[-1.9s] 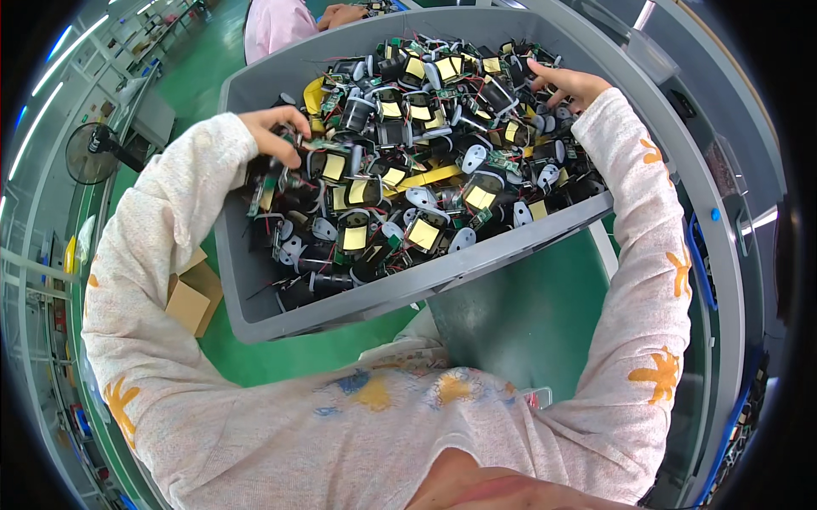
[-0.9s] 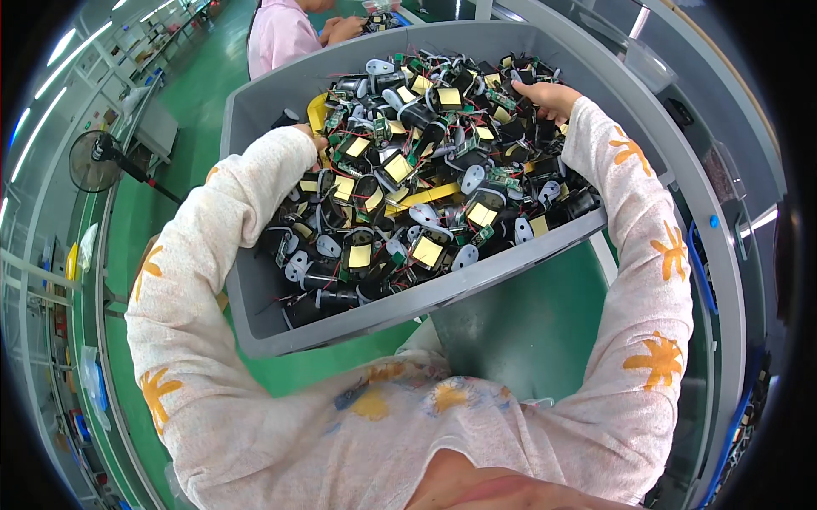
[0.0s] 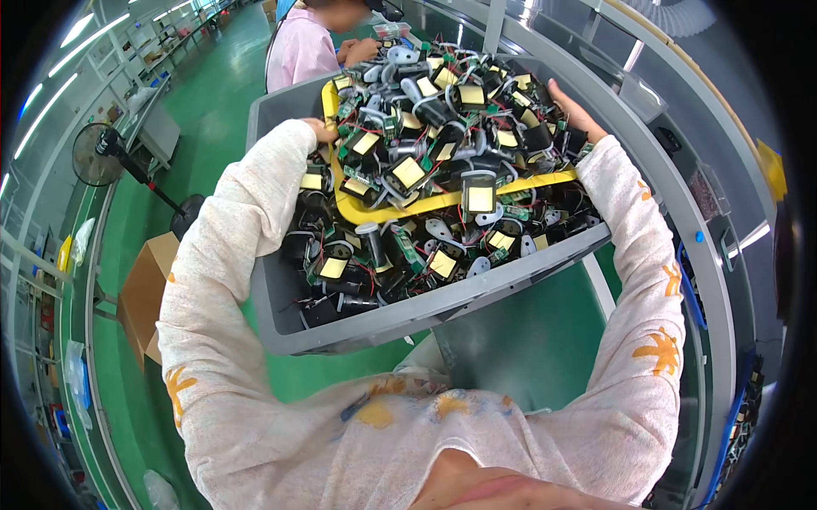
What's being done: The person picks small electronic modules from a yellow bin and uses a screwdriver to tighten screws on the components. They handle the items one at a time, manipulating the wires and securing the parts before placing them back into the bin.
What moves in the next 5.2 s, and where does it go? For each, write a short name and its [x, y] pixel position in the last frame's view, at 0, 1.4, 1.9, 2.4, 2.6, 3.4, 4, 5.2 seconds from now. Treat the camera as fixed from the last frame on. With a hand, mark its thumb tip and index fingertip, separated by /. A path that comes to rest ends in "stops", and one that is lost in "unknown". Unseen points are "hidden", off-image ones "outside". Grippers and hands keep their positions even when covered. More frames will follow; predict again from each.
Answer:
yellow tray heaped with electronic modules: [447, 134] [685, 379] [642, 402] [595, 390] [585, 396] [606, 421] stops
left hand: [339, 120]/[332, 128] [608, 145]/[627, 134] [625, 284]/[630, 285] [574, 313]/[584, 308] [559, 314]/[574, 309] [588, 375]/[604, 366] [571, 415]/[587, 415] [644, 411]/[663, 393]

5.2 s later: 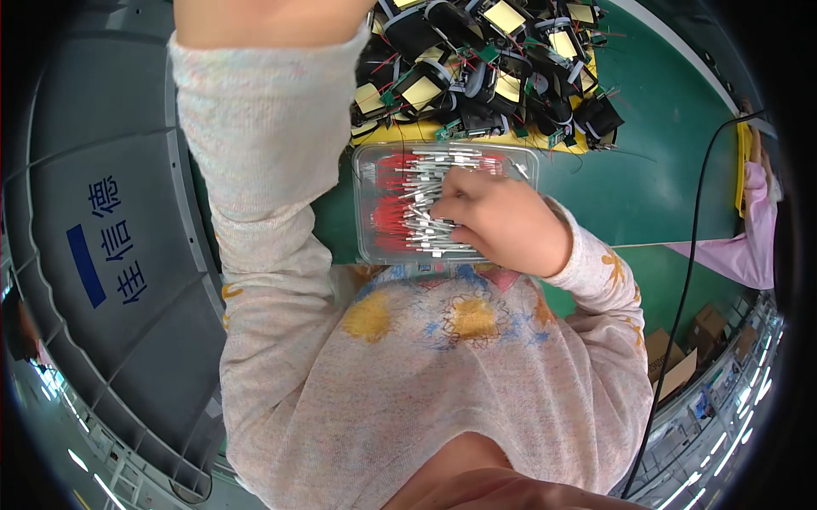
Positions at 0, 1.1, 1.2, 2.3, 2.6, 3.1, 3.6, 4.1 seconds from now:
black electronic module with gray cap: hidden outside outside [496, 20] [500, 32] [488, 27] [486, 30] [477, 26]
metal probe with red wires: hidden [664, 30] [660, 27] [659, 66] [648, 53] [624, 66] [609, 82] [595, 82]
left hand: outside [496, 32]/outside [490, 35]/outside [523, 73]/outside [519, 84]/outside [491, 58]/outside [497, 67]/outside [491, 55]/outside
right hand: [465, 233]/[456, 218] [644, 33]/[676, 15] [642, 29]/[672, 11] [630, 72]/[671, 55] [627, 58]/[662, 41] [590, 73]/[654, 49] [577, 93]/[643, 55] [568, 99]/[625, 53]

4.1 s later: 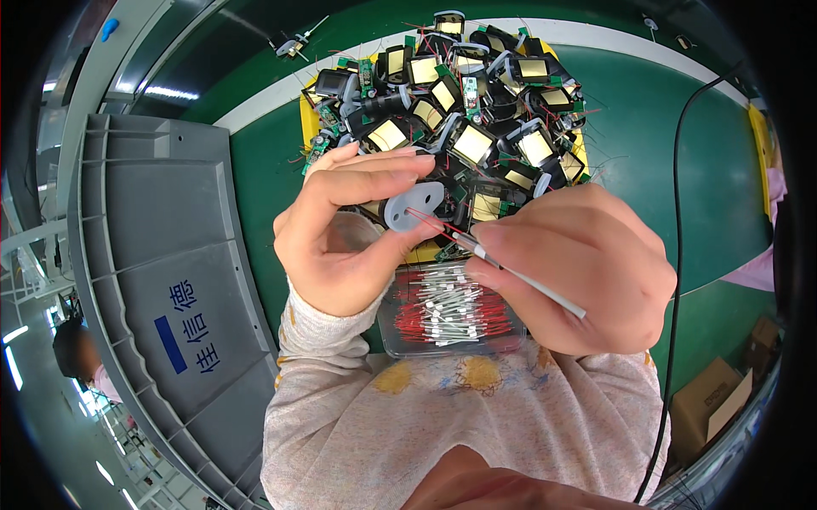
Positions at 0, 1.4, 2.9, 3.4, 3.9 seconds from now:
black electronic module with gray cap: [412, 207] [411, 216] hidden [407, 218] [407, 224]
right hand: [480, 263]/[498, 236] [475, 270]/[501, 242] [472, 268]/[506, 239] [466, 272]/[499, 245] [470, 277]/[506, 247]

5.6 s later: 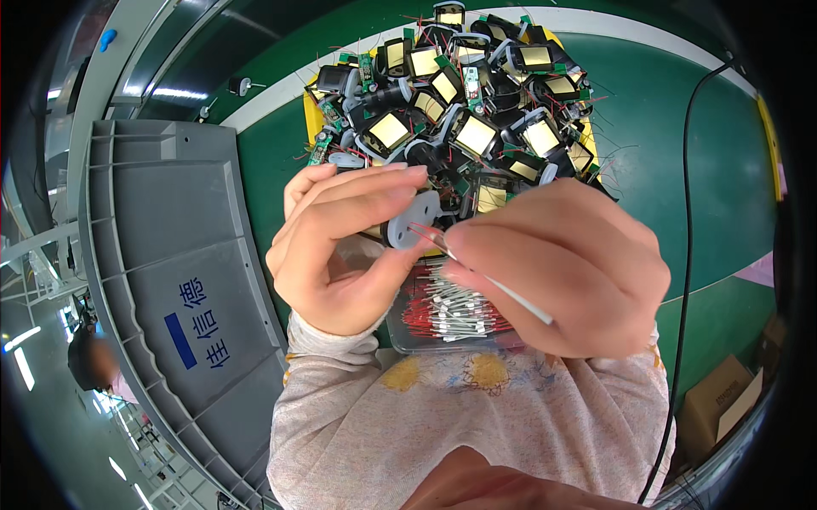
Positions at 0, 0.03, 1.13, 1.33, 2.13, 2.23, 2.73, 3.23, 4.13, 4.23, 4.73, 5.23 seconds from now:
black electronic module with gray cap: [410, 221] [412, 223] [418, 252] [419, 234] [433, 191] [430, 190] outside outside stops
metal probe with red wires: [470, 266] [467, 265] [455, 247] [451, 231] [473, 132] [476, 134] outside hidden hidden hidden hidden hidden
black electronic module with gray cap: hidden hidden hidden hidden hidden hidden hidden hidden hidden hidden [383, 198] [382, 255]
metal probe with red wires: hidden hidden hidden hidden hidden hidden hidden hidden hidden hidden [483, 342] [486, 156]
left hand: [429, 227]/[393, 195] [431, 231]/[396, 196] [438, 281]/[413, 220] [442, 258]/[410, 206] [450, 222]/[419, 156] [449, 219]/[417, 152] [305, 133]/[277, 100] [360, 164]/[376, 123] [358, 168]/[322, 118] [365, 170]/[335, 121] [400, 222]/[374, 172] [385, 311]/[387, 221]
right hand: [462, 262]/[478, 238] [460, 259]/[472, 235] [490, 243]/[459, 233] [481, 230]/[467, 218] [453, 174]/[459, 159] [456, 174]/[462, 157] outside outside [450, 313]/[453, 301] [445, 310]/[448, 298] [469, 353]/[463, 336] [505, 169]/[475, 155]

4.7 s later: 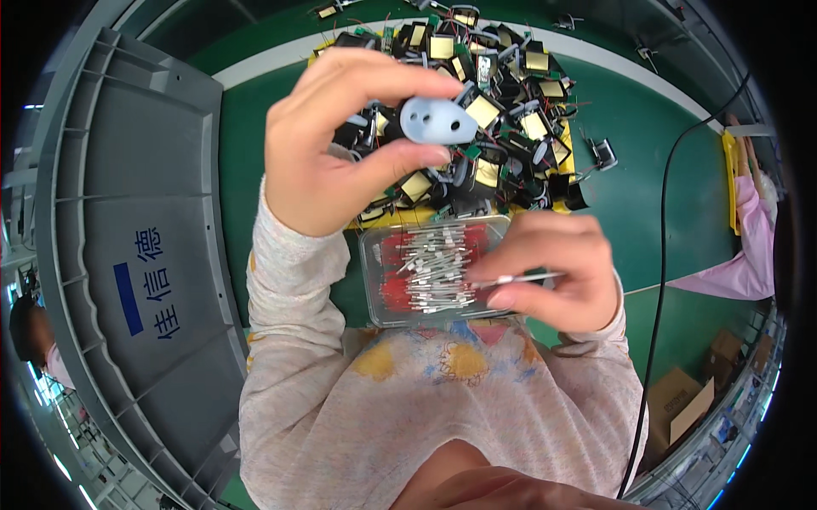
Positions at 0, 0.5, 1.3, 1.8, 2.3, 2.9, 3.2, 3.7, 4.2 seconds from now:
black electronic module with gray cap: [435, 121] [426, 174] [462, 178] [459, 129] [458, 143] [462, 157] [463, 162] [455, 153] [450, 148]
metal probe with red wires: [508, 279] [535, 101] [531, 127] [591, 148] [583, 158] [588, 164] [591, 189] [561, 200] [540, 183]
left hand: [437, 153]/[443, 91] [428, 228]/[428, 147] [465, 216]/[481, 159] [468, 159]/[455, 94] [465, 172]/[448, 105] [480, 198]/[450, 123] [480, 203]/[447, 127] [464, 177]/[444, 116] [445, 164]/[440, 110]
right hand: [492, 293]/[488, 273] [549, 113]/[525, 99] [514, 148]/[509, 129] [569, 155]/[597, 120] [553, 170]/[588, 135] [561, 177]/[594, 142] [558, 195]/[599, 161] [524, 213]/[578, 181] [510, 202]/[569, 166]

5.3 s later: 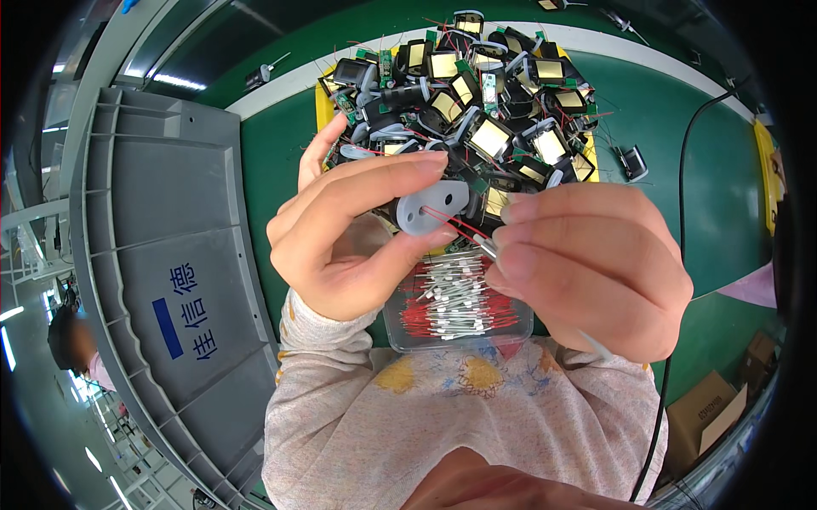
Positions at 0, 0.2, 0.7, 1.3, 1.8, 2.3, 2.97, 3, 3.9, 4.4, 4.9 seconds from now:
black electronic module with gray cap: [431, 207] [432, 207] [431, 203] [434, 212] [431, 211] [439, 208] [421, 155] [413, 147] [405, 141] [318, 22] hidden
metal probe with red wires: [500, 258] [497, 258] [502, 259] [496, 243] [477, 200] [477, 205] [505, 132] [478, 116] [432, 95] [324, 9] hidden
left hand: [443, 222]/[426, 173] [443, 221]/[426, 174] [443, 221]/[426, 167] [463, 231]/[419, 161] [460, 238]/[429, 182] [450, 231]/[431, 186] [437, 179]/[421, 113] [430, 167]/[415, 98] [390, 162]/[377, 103] [330, 17]/[324, 11] [346, 86]/[349, 48]
right hand: [482, 264]/[530, 251] [488, 265]/[528, 254] [496, 261]/[522, 245] [476, 248]/[486, 212] [501, 211]/[500, 179] [489, 224]/[493, 195] [501, 159]/[495, 123] [512, 144]/[500, 103] [436, 136]/[437, 115] [574, 224]/[576, 184] [553, 272]/[553, 234]

